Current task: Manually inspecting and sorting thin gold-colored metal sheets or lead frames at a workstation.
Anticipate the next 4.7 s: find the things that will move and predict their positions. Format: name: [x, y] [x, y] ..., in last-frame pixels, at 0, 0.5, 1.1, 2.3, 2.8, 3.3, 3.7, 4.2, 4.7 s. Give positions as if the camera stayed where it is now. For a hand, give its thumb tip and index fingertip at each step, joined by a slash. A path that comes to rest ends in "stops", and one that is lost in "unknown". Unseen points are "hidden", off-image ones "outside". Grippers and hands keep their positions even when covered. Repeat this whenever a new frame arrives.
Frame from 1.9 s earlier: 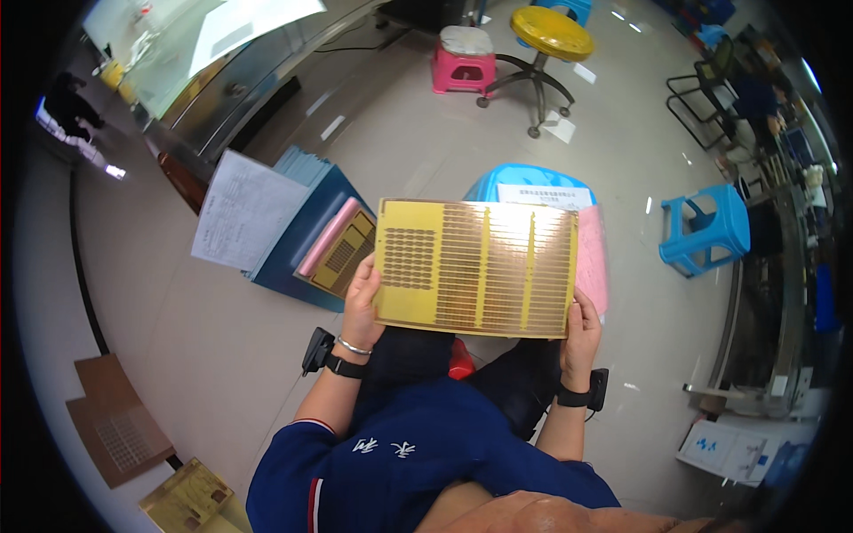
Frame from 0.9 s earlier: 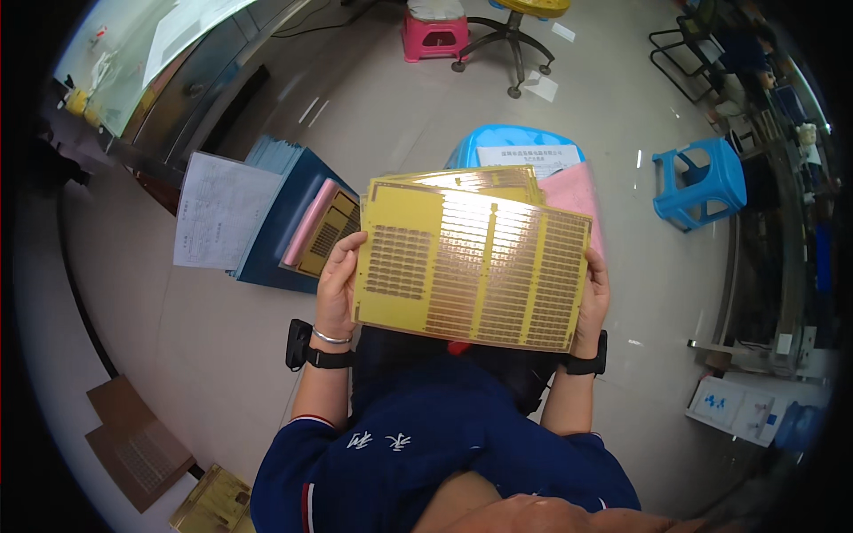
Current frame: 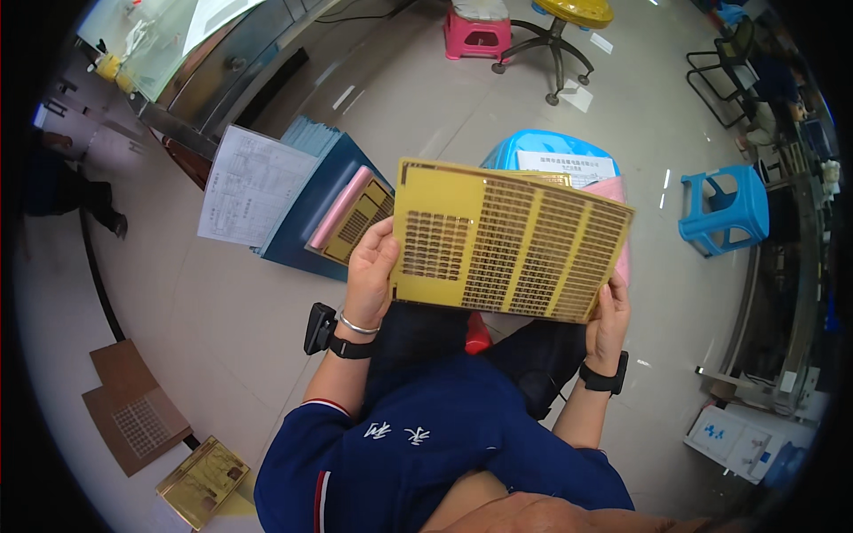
gold patterned sheet: [508, 243] [500, 260] [499, 260] [355, 291] [381, 241] [371, 232] [357, 239] stops
left hand: [396, 239]/[401, 216] [397, 245]/[397, 237] [381, 244]/[383, 231] [342, 316]/[350, 309] [382, 273]/[381, 269] [355, 271]/[368, 266] [393, 249]/[407, 243] [392, 245]/[403, 230] [383, 243]/[399, 232]
right hand: [604, 285]/[601, 267] [602, 288]/[608, 276] [597, 288]/[599, 273] [444, 307]/[436, 268] [488, 290]/[484, 261] [566, 281]/[570, 258] [554, 293]/[562, 264] [571, 283]/[581, 259] [580, 287]/[579, 270]

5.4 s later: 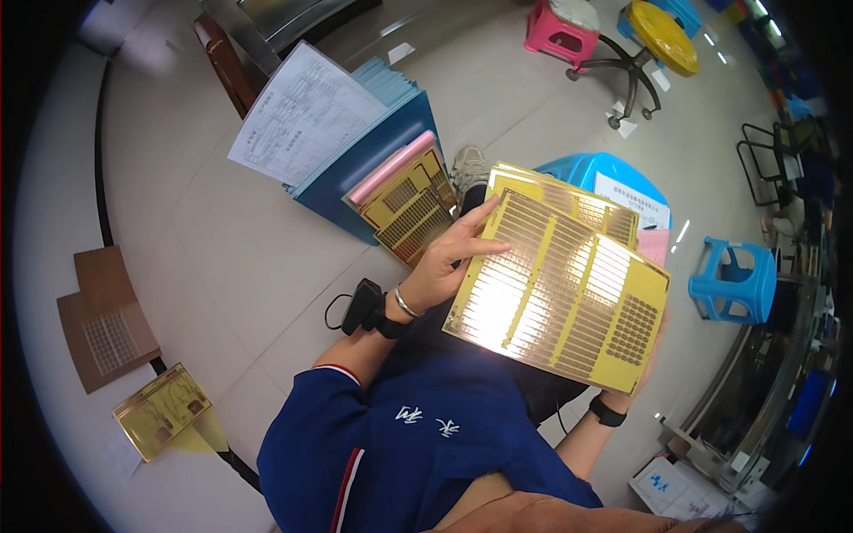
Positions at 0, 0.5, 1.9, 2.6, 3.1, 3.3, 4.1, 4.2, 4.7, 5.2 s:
gold patterned sheet: [416, 229] [425, 233] [409, 211] [408, 206] [405, 198] [404, 199] [405, 195] [401, 199] [404, 199] [409, 196]
gold patterned sheet: [557, 289] [554, 269] [485, 251] [493, 264] [489, 260] [467, 265] [483, 273] [493, 270] [521, 267] [485, 379]
left hand: [495, 264]/[510, 250] [404, 233]/[393, 219] [385, 223]/[381, 229] [383, 217]/[374, 218] [375, 212]/[368, 216] [377, 213]/[369, 216] [378, 214]/[375, 216] [377, 214]/[373, 218] [375, 211]/[368, 215] [376, 204]/[367, 208]
right hand: [659, 340]/[650, 314] [643, 324]/[635, 300] [524, 294]/[522, 272] [542, 311]/[539, 288] [528, 304]/[527, 282] [500, 300]/[500, 279] [529, 321]/[525, 297] [542, 323]/[539, 300] [568, 339]/[570, 312] [553, 410]/[546, 403]

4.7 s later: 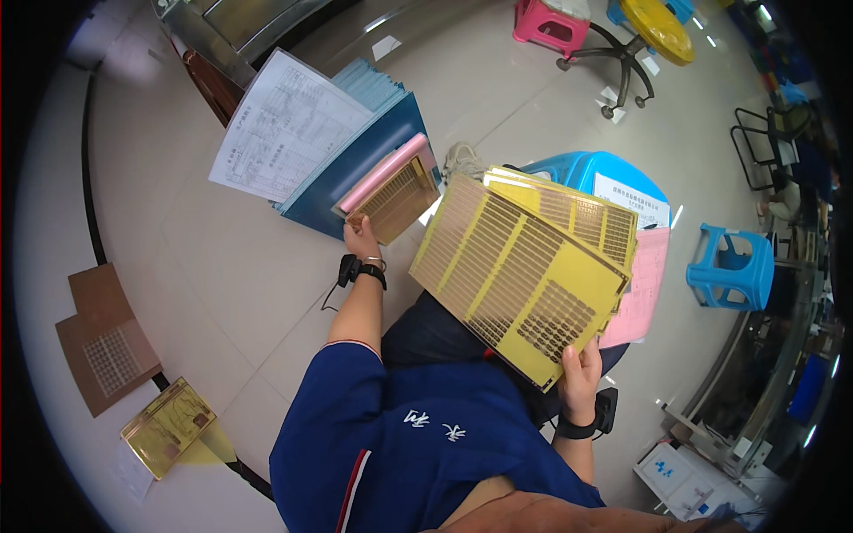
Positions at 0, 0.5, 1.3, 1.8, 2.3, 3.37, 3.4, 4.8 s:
gold patterned sheet: [396, 204] [398, 199] [397, 200] [424, 213] stops
gold patterned sheet: [520, 277] [514, 394] [516, 427] [522, 411] stops
gold patterned sheet: [573, 216] [573, 216] [573, 216] [587, 282] [580, 252] [579, 245] [578, 243] [593, 295]
left hand: [366, 216]/[360, 220] [368, 209]/[359, 212] [371, 228]/[372, 225] [431, 234]/[440, 227] [490, 230]/[485, 209] [482, 208]/[485, 185] [479, 208]/[482, 186] [470, 242]/[479, 234]
right hand: [570, 347]/[570, 319] [555, 414]/[548, 407] [558, 423]/[553, 419] [611, 326]/[619, 306] [602, 301]/[618, 284] [597, 309]/[612, 289] [596, 309]/[612, 289] [630, 354]/[634, 338]

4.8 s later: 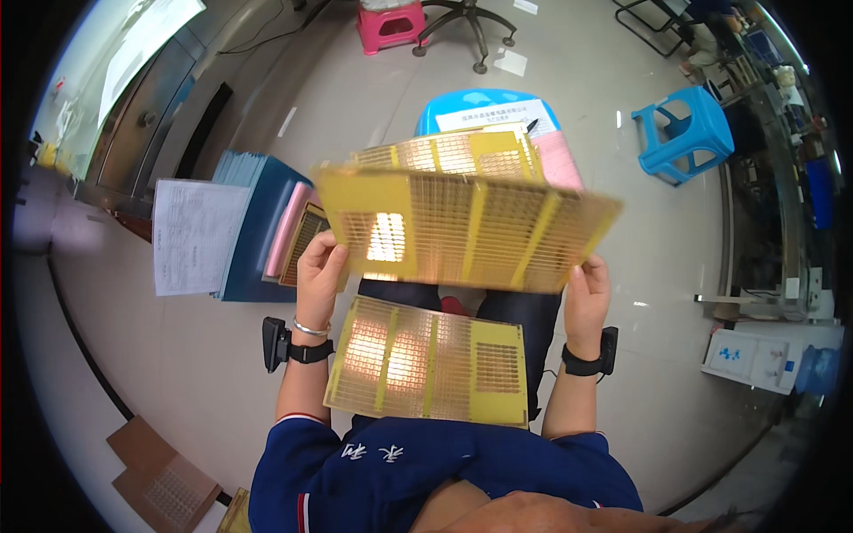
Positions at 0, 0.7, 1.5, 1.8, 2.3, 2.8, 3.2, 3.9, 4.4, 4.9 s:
gold patterned sheet: [467, 229] [452, 266] [451, 257] [447, 256] [449, 258] [438, 356] [423, 367] stops
gold patterned sheet: [446, 152] [446, 152] [446, 152] [446, 152] [446, 152] [446, 152] [446, 152] [458, 210] [460, 221] [466, 223]
left hand: [344, 246]/[351, 235] [336, 248]/[342, 219] [337, 249]/[340, 212] [335, 248]/[346, 216] [333, 245]/[346, 222] [311, 282]/[337, 297] [324, 232]/[337, 224] [358, 234]/[363, 219] [363, 249]/[374, 231] [366, 265]/[374, 242]
right hand: [575, 266]/[571, 249] [577, 267]/[573, 242] [572, 265]/[573, 240] [572, 263]/[575, 234] [566, 260]/[568, 232] [564, 313]/[539, 311] [561, 254]/[554, 238] [565, 239]/[555, 228] [580, 250]/[567, 239] [591, 259]/[574, 251]

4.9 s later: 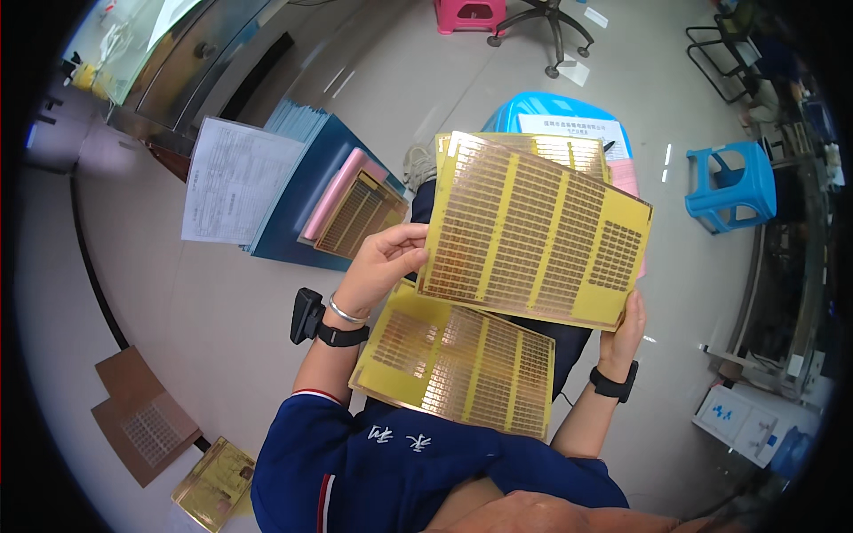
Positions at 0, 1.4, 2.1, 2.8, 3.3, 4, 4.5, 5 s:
gold patterned sheet: [533, 232] [532, 237] [517, 266] [516, 262] [519, 263] [514, 266] [514, 261] [504, 276]
left hand: [426, 253]/[437, 230] [405, 238]/[415, 221] [426, 240]/[432, 216] [418, 233]/[435, 212] [414, 233]/[425, 207] [412, 222]/[423, 203] [407, 220]/[416, 202] [399, 251]/[389, 259]
right hand: [635, 292]/[621, 281] [634, 298]/[624, 280] [628, 288]/[627, 268] [628, 283]/[628, 264] [628, 286]/[629, 265] [627, 285]/[626, 262] [629, 286]/[630, 263] [606, 306]/[607, 310]

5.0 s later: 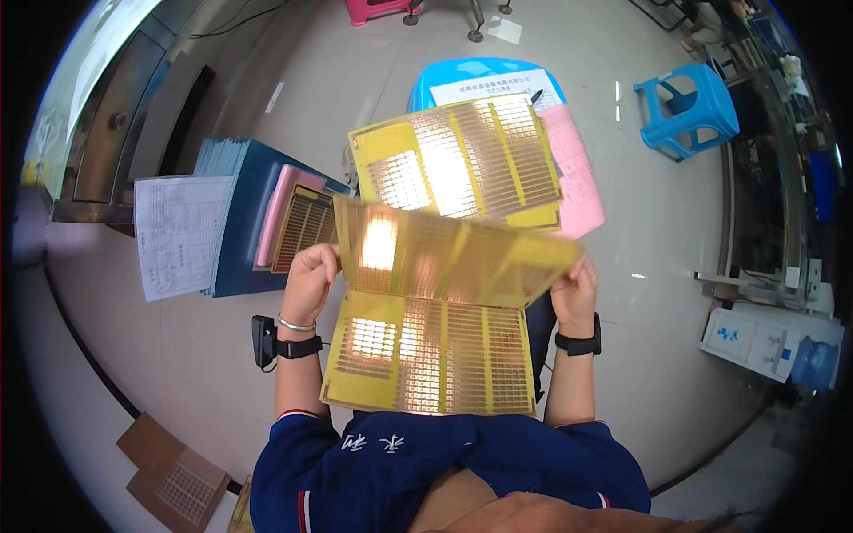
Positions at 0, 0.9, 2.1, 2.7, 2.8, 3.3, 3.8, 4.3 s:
gold patterned sheet: [453, 257] [427, 354] stops
gold patterned sheet: [453, 160] [451, 169] [446, 192] [444, 192] [444, 192] [444, 195] [455, 194] [465, 191]
left hand: [340, 260]/[331, 272] [365, 215]/[370, 208] [345, 233]/[352, 222] [345, 237]/[353, 226] [345, 236]/[353, 226] [337, 232]/[348, 223] [331, 230]/[340, 222] [325, 233]/[336, 225]
right hand: [569, 264]/[570, 268] [563, 215]/[561, 192] [588, 233]/[574, 216] [591, 232]/[579, 215] [592, 232]/[579, 215] [597, 234]/[583, 214] stops

